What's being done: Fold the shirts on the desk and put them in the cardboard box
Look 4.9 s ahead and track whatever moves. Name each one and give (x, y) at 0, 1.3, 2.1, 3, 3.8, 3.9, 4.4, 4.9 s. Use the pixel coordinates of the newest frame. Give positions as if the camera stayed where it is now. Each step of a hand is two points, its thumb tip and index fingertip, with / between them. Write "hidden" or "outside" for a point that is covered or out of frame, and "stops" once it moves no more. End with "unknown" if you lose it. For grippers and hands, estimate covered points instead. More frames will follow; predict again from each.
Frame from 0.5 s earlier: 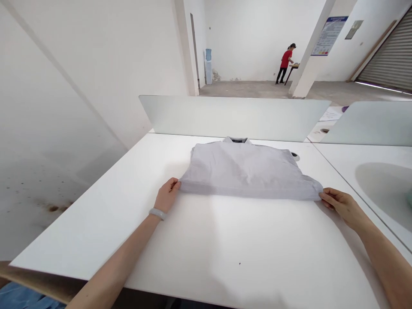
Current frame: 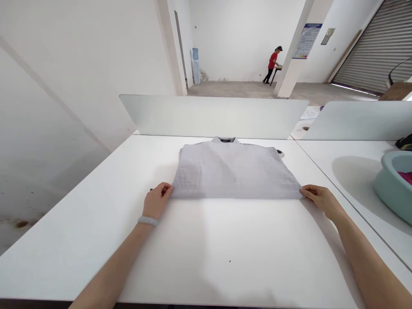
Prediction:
light grey collared shirt: (232, 170) (234, 175) (234, 175) (234, 175) (236, 175) (236, 175) (237, 175) (217, 174)
left hand: (173, 188)/(171, 191) (246, 168)/(238, 158) (240, 154)/(230, 148) (246, 176)/(237, 165) (247, 167)/(237, 159) (246, 165)/(236, 157) (214, 174)/(210, 165) (176, 185)/(175, 176)
right hand: (299, 191)/(300, 193) (254, 176)/(257, 166) (254, 176)/(257, 167) (282, 170)/(281, 172) (286, 166)/(281, 172) (287, 165)/(282, 171) (282, 159)/(279, 163) (237, 138)/(238, 142)

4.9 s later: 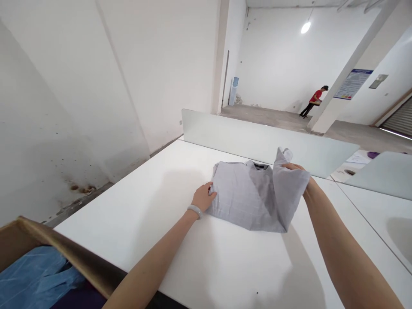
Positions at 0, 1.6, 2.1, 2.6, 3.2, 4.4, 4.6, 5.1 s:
light grey collared shirt: (256, 194) hidden (234, 191) (235, 191) stops

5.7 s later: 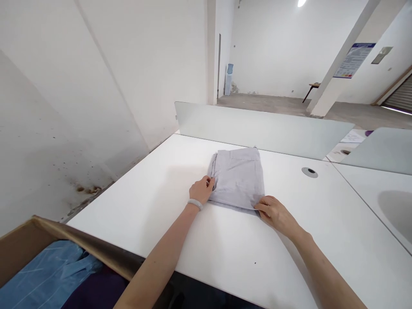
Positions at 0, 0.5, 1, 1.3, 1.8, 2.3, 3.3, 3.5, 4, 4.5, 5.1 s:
light grey collared shirt: (237, 179) (237, 181) (240, 181) (239, 181) (240, 179) (238, 180) (239, 181) (240, 185) (245, 210) (249, 214) (259, 223)
left hand: (213, 179)/(211, 185) (208, 179)/(208, 187) (224, 153)/(221, 152) (223, 151)/(223, 152) (227, 156)/(228, 150) (222, 183)/(221, 172) (222, 191)/(218, 178) (221, 195)/(218, 181) (210, 214)/(201, 198) (224, 230)/(217, 228) (237, 206)/(232, 190)
right hand: (261, 207)/(258, 215) (263, 212)/(259, 217) (207, 200)/(209, 199) (211, 200)/(209, 206) (226, 192)/(224, 191) (251, 210)/(251, 195) (254, 213)/(252, 199) (254, 219)/(252, 203) (281, 212)/(276, 210) (267, 184)/(268, 185) (279, 185)/(279, 191)

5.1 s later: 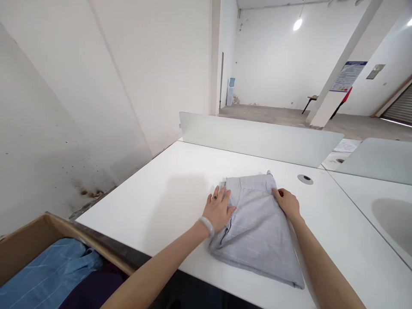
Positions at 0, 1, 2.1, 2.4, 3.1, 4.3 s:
light grey collared shirt: (254, 226) (257, 227) (239, 212) (167, 224) outside outside
left hand: (233, 207)/(229, 193) (240, 257)/(229, 231) (198, 253)/(203, 238) (50, 300)/(69, 279) outside outside
right hand: (274, 189)/(275, 195) (272, 189)/(274, 195) (256, 188)/(250, 181) (189, 189)/(187, 182) outside/(7, 274) outside

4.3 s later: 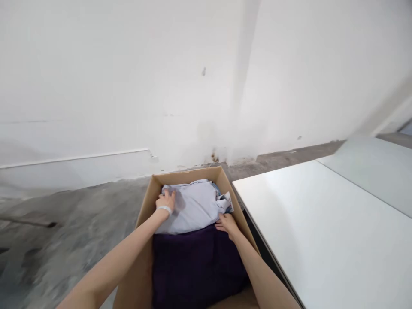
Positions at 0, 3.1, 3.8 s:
left hand: (173, 201)/(175, 191) outside outside

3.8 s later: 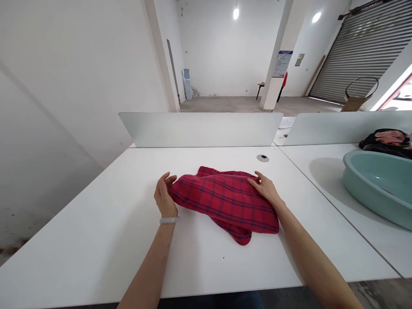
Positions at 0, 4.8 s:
red plaid shirt: (225, 199) (256, 167)
left hand: (165, 181)/(172, 174) (141, 114)/(140, 110)
right hand: (249, 180)/(250, 176) (363, 103)/(364, 103)

